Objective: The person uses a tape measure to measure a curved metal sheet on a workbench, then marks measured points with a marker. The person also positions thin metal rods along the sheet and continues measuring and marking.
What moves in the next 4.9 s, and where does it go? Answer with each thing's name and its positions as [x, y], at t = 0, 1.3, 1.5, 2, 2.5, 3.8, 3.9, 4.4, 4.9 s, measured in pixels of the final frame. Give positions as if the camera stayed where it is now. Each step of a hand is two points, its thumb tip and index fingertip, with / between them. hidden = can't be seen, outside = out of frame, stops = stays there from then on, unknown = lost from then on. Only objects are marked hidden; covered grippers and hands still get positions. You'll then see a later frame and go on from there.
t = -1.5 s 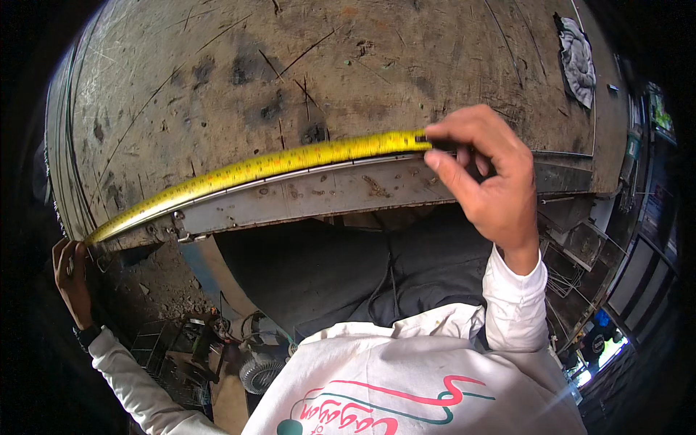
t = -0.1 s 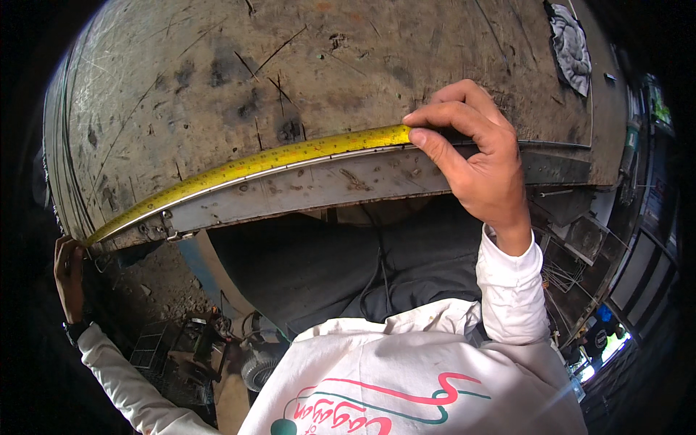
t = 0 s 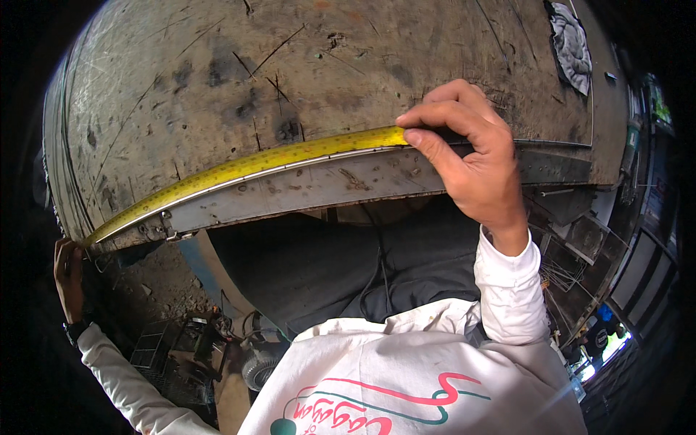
yellow tape measure: [246, 165] [254, 167] [254, 165] [237, 172] [237, 169] [243, 169] [241, 172] [220, 177] [186, 187]
right hand: [412, 136]/[407, 122] [430, 130]/[437, 122] [429, 130]/[434, 121] [435, 128]/[436, 121] [431, 129]/[434, 121] [431, 131]/[435, 122] [431, 130]/[435, 122] [443, 128]/[447, 124] [456, 120]/[461, 119]

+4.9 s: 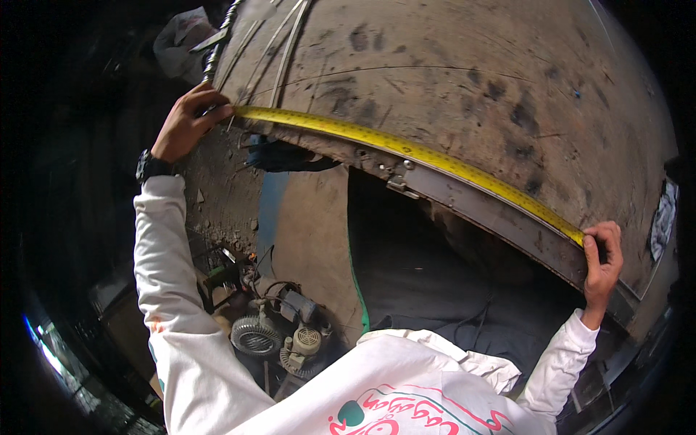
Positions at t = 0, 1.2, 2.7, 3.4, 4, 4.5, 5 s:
yellow tape measure: [424, 156] [411, 142] [406, 134] [403, 138] [402, 140] [422, 152] [453, 168]
left hand: [231, 109]/[226, 105] [244, 103]/[242, 96] [243, 103]/[240, 95] [243, 107]/[237, 99] [240, 107]/[236, 100] [226, 111]/[222, 106] [215, 108]/[213, 107]

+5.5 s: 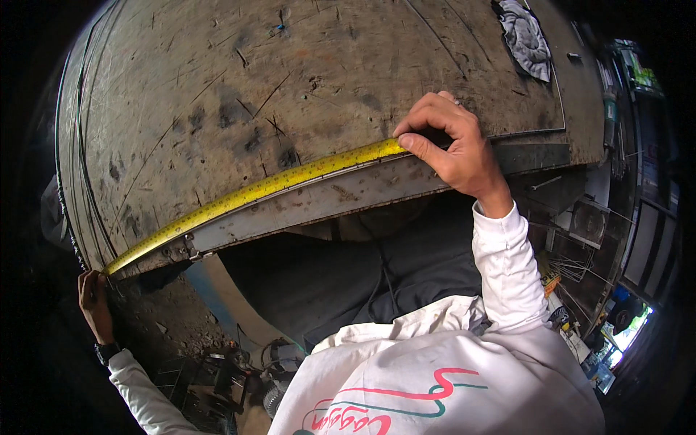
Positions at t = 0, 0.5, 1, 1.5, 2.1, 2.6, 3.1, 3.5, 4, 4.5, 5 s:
yellow tape measure: [245, 196] [246, 196] [249, 197] [240, 200] [209, 213] [196, 207] [192, 200] [192, 200] [191, 202] [246, 154] [192, 204]
left hand: [98, 277]/[96, 273] [99, 280]/[97, 275] [100, 279]/[98, 275] [102, 278]/[100, 274] [108, 274]/[103, 269] [109, 264]/[105, 260] stops
right hand: [403, 141]/[405, 134] [405, 144]/[403, 136] [405, 143]/[404, 135] [409, 144]/[407, 133] [425, 136]/[424, 129] [438, 123]/[438, 118] stops

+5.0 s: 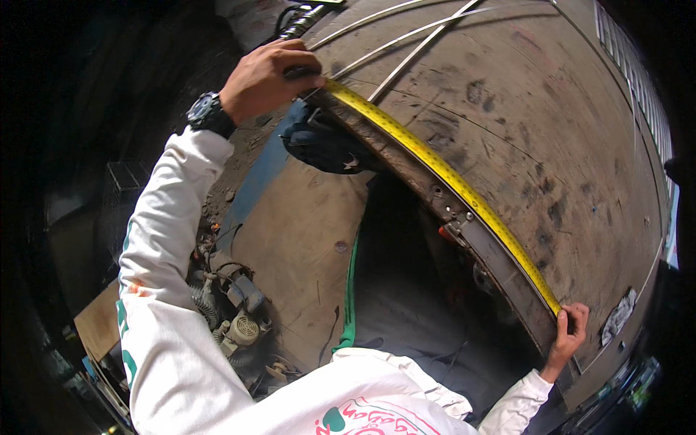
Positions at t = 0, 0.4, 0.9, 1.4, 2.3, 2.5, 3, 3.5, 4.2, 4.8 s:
yellow tape measure: [459, 185] [459, 190] [473, 209] [479, 219] [480, 224] [479, 223] [426, 193] [409, 188] [401, 194] [400, 195]
left hand: [317, 78]/[314, 70] [310, 78]/[309, 67] [298, 78]/[296, 69] [287, 73]/[286, 65] [279, 68]/[280, 64] [278, 65]/[278, 62] [276, 66]/[276, 62] [265, 64]/[266, 59] [259, 63]/[262, 57] [259, 64]/[262, 57]
right hand: [562, 311]/[563, 310] [560, 312]/[562, 311] [556, 311]/[558, 309] [554, 309]/[556, 306] [553, 307]/[556, 302] [553, 307]/[557, 303] [589, 361]/[590, 354] [574, 380]/[571, 375] stops

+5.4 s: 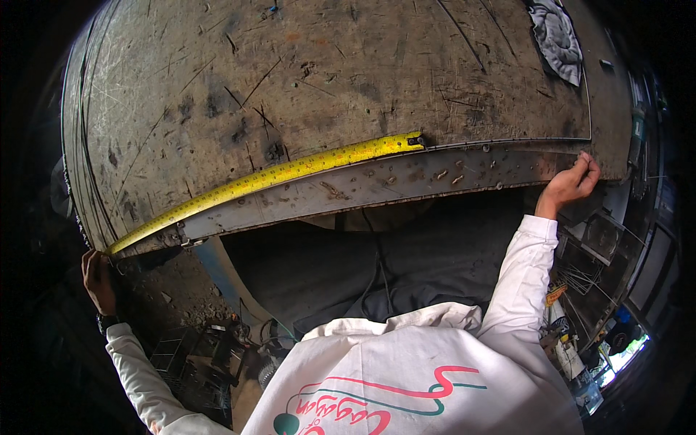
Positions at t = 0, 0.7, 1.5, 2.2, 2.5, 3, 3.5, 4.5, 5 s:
yellow tape measure: [256, 181] [254, 176] [253, 177] [424, 123] [498, 115] [502, 118] [507, 118] [505, 126] [449, 126]
left hand: [101, 258]/[98, 253] [101, 256]/[98, 251] [102, 256]/[99, 251] [119, 217]/[119, 216] [208, 153]/[203, 151] [196, 175]/[193, 171] [196, 173]/[192, 172] [220, 177]/[215, 171] [263, 166]/[250, 158]
right hand: [585, 155]/[582, 153] [583, 151]/[581, 148] [425, 145]/[423, 122] [583, 138]/[579, 126] [591, 133]/[589, 129] [587, 131]/[588, 129] [591, 131]/[590, 130] stops

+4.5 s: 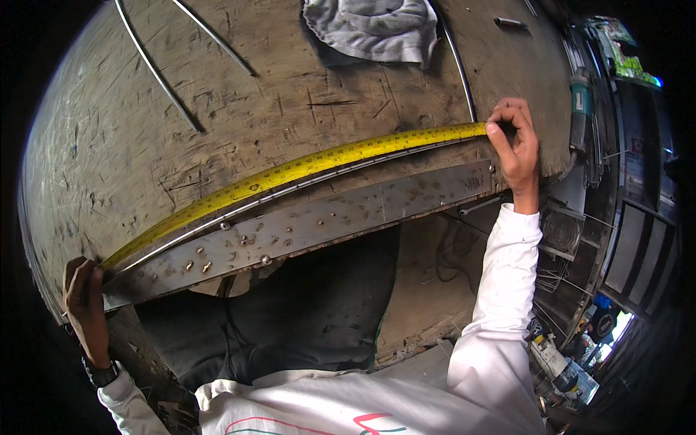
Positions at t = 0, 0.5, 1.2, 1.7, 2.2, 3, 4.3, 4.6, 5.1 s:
yellow tape measure: [283, 174] [235, 191] [243, 188] [248, 185] [246, 184] [246, 180] [246, 180] [193, 216] [249, 181]
left hand: [94, 271]/[92, 266] [105, 267]/[99, 260] [111, 270]/[106, 262] stops
right hand: [489, 126]/[493, 121] [505, 125]/[505, 120] [511, 120]/[510, 116] stops

